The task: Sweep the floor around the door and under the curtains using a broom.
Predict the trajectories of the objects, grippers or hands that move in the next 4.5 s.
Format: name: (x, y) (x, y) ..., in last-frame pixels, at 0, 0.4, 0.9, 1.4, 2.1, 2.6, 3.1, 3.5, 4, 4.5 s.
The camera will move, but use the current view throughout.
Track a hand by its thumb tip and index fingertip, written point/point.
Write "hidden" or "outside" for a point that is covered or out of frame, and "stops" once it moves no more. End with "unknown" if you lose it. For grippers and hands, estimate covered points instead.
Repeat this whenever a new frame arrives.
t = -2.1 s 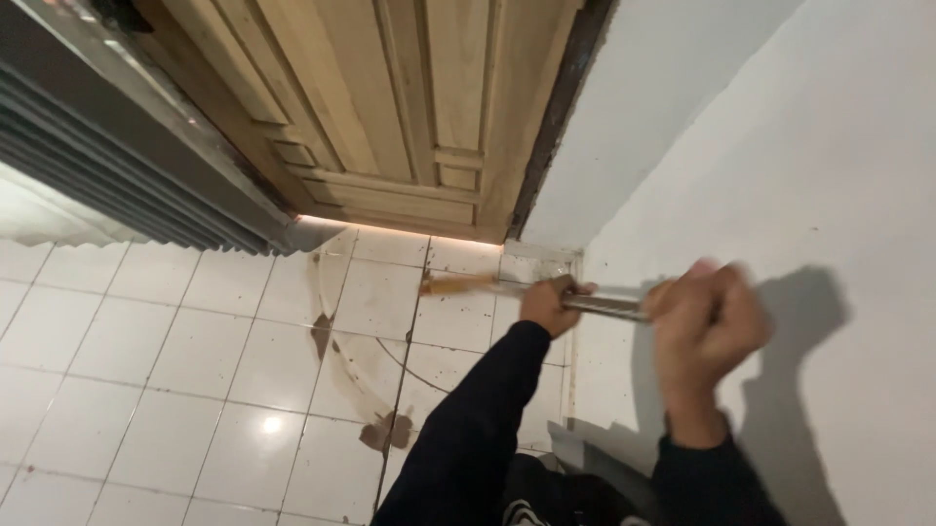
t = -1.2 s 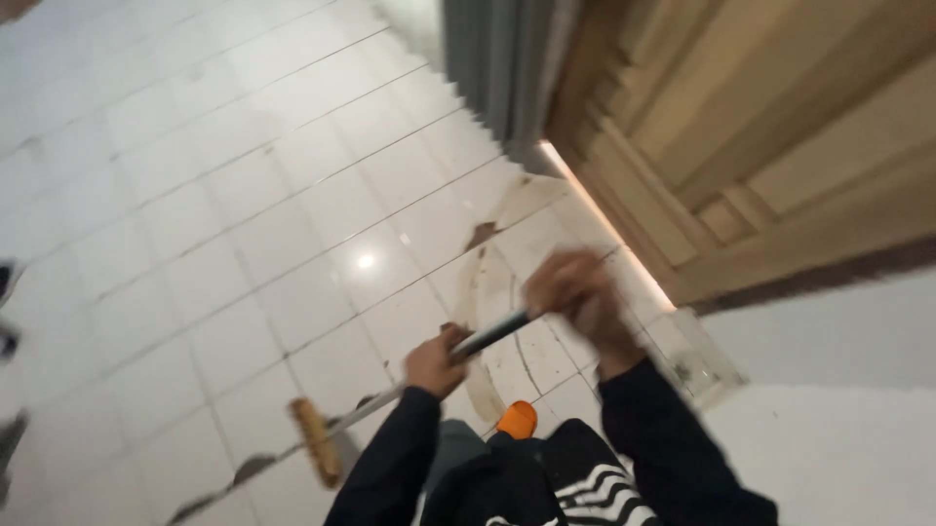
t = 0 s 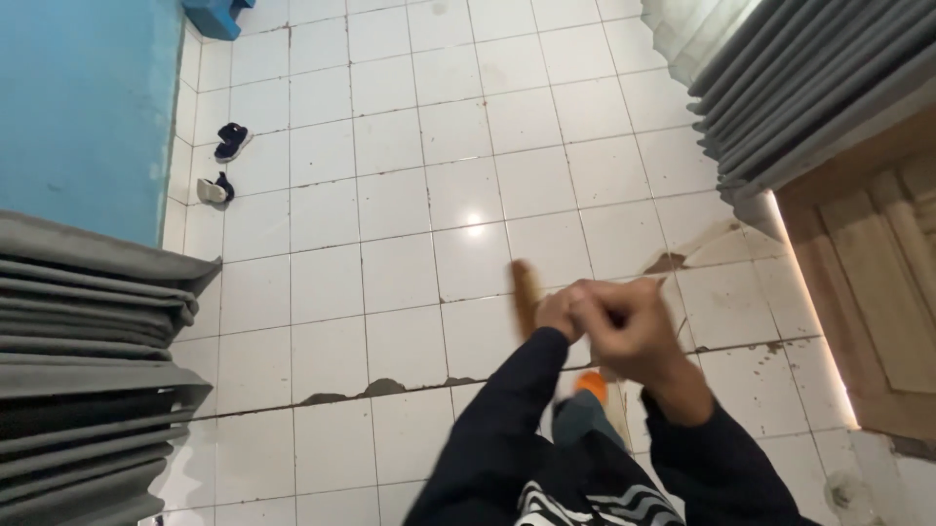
broom with metal handle and orange bristles: (548, 307) (466, 206) (465, 134) (253, 43) outside outside outside outside outside outside
left hand: (586, 303)/(591, 287) (518, 212)/(524, 183) (521, 163)/(517, 142) (342, 83)/(337, 46) outside outside outside outside outside outside
right hand: (572, 292)/(581, 324) (567, 124)/(593, 136) (434, 95)/(445, 109) outside outside outside outside outside outside outside

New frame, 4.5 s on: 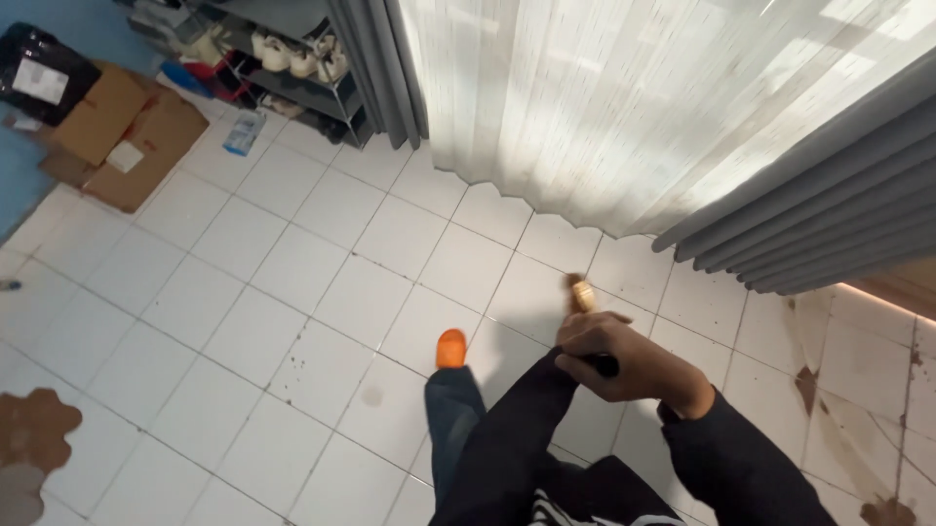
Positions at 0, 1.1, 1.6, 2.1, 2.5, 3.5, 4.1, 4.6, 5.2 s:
broom with metal handle and orange bristles: (586, 319) (635, 64) (727, 95) (760, 84) (844, 124) outside outside outside outside
left hand: (618, 329)/(619, 320) (670, 134)/(688, 129) (737, 171)/(748, 177) (749, 183)/(775, 182) (779, 223)/(791, 228) (838, 484)/(850, 498) (856, 444)/(902, 465) outside outside
right hand: (559, 362)/(576, 370) outside (850, 60)/(833, 82) outside outside/(916, 83) outside outside outside outside

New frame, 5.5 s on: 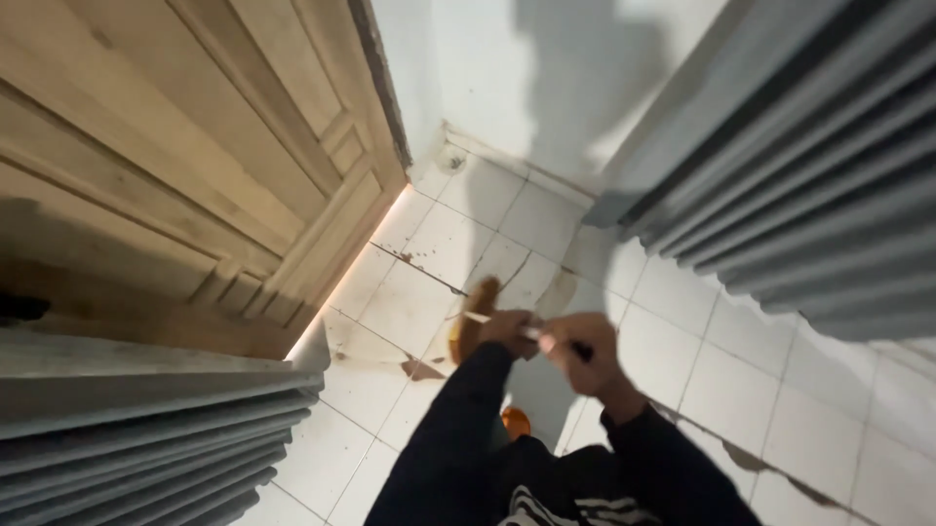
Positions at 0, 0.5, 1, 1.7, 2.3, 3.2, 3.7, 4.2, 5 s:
broom with metal handle and orange bristles: (505, 326) (527, 154) (440, 100) (310, 253) (138, 350) (94, 385) (20, 397) (8, 391) (125, 479)
wooden panelled door: (175, 161) (175, 161) (175, 161) (175, 161) (175, 161) (171, 87) (193, 50) (190, 57) (338, 103)
left hand: (538, 338)/(535, 324) (551, 183)/(554, 172) (474, 138)/(469, 134) (312, 231)/(323, 246) (140, 327)/(93, 320) (75, 351)/(78, 353) (29, 378)/(46, 363) (16, 363)/outside (136, 458)/(150, 443)
right hand: (551, 340)/(554, 344) (574, 44)/(590, 77) (454, 21)/(474, 36) (272, 156)/(241, 151) (78, 301)/(45, 277) outside outside outside (128, 463)/(132, 426)

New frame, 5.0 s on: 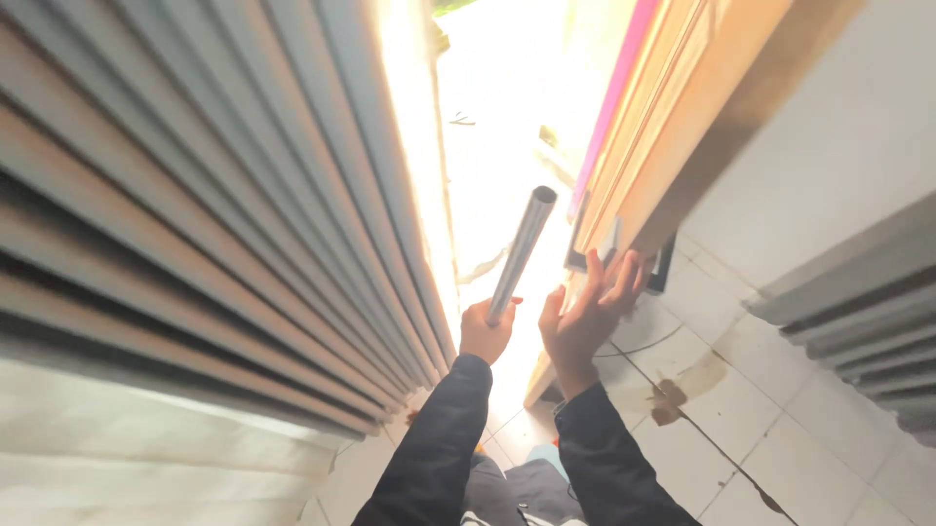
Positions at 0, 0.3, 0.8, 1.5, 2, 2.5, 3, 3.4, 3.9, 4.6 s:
broom with metal handle and orange bristles: (493, 319) (558, 310) (650, 303) (576, 378) (509, 370) (449, 402) (518, 275) (484, 374) (545, 227) (575, 209)
wooden panelled door: (680, 124) (758, 170) (830, 150) (759, 226) stops
left hand: (510, 306)/(517, 301) (579, 302)/(585, 300) (680, 289)/(681, 290) (621, 363)/(617, 361) (562, 358)/(553, 367) (482, 404)/(475, 373) (566, 269)/(555, 240) (526, 363)/(523, 351) (553, 224)/(554, 221) (606, 240)/(603, 235)
right hand: (569, 287)/(606, 257) (678, 292)/(738, 266) (717, 297)/(777, 269) (764, 273)/(761, 308) (638, 328)/(637, 358) (538, 337)/(537, 359) (562, 202)/(559, 218) (534, 271)/(538, 287) (581, 130)/(589, 145) (694, 95)/(690, 112)

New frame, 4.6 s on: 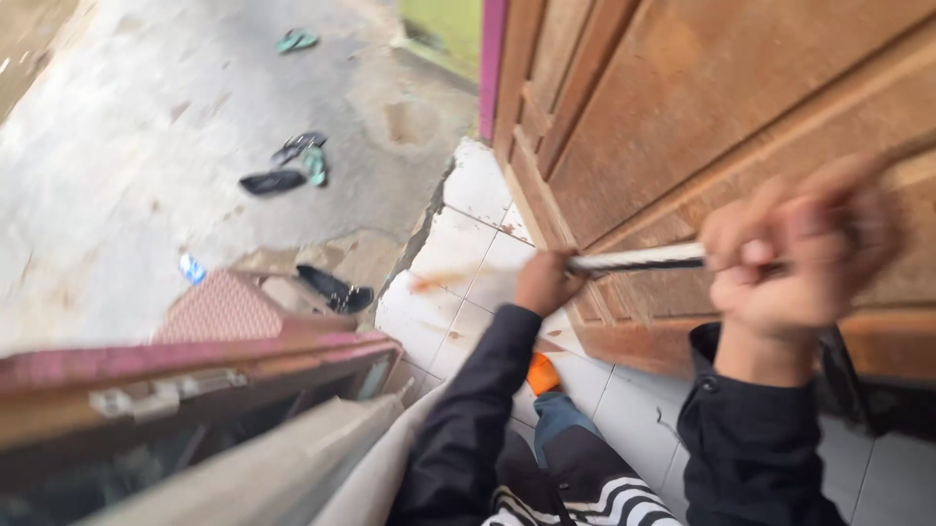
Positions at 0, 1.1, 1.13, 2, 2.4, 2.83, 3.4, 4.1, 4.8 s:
broom with metal handle and orange bristles: (541, 267) (524, 233) (517, 230) (511, 140) (444, 214) stops
left hand: (586, 273)/(577, 262) (552, 199)/(549, 186) (544, 196)/(540, 182) (514, 65)/(506, 28) (405, 25)/outside (271, 24)/(253, 2) (188, 42)/(174, 41) (203, 170)/(193, 174) (315, 252)/(311, 259)
right hand: (790, 198)/(775, 222) (576, 46)/(580, 88) (556, 66)/(564, 102) outside outside outside outside (205, 109)/(191, 109) (289, 187)/(281, 193)

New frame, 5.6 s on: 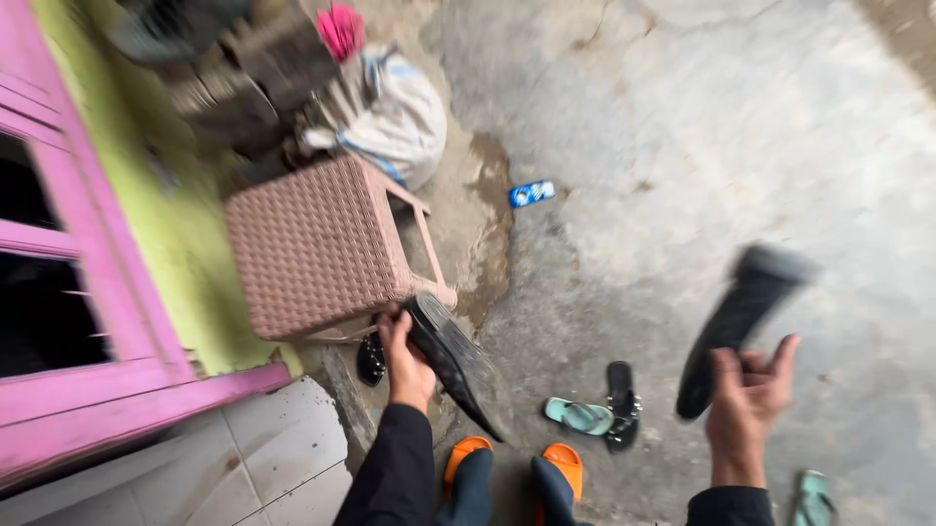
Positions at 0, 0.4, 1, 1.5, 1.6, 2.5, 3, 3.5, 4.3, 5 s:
black flat shoe: (450, 362) (527, 373) outside outside outside outside outside outside outside outside
black flat shoe: (739, 324) (663, 356) outside outside outside outside outside outside outside outside
left hand: (402, 313)/(398, 310) (465, 276)/(480, 263) outside outside outside outside outside outside outside outside
right hand: (713, 352)/(766, 332) (670, 421)/(662, 405) outside outside outside unknown

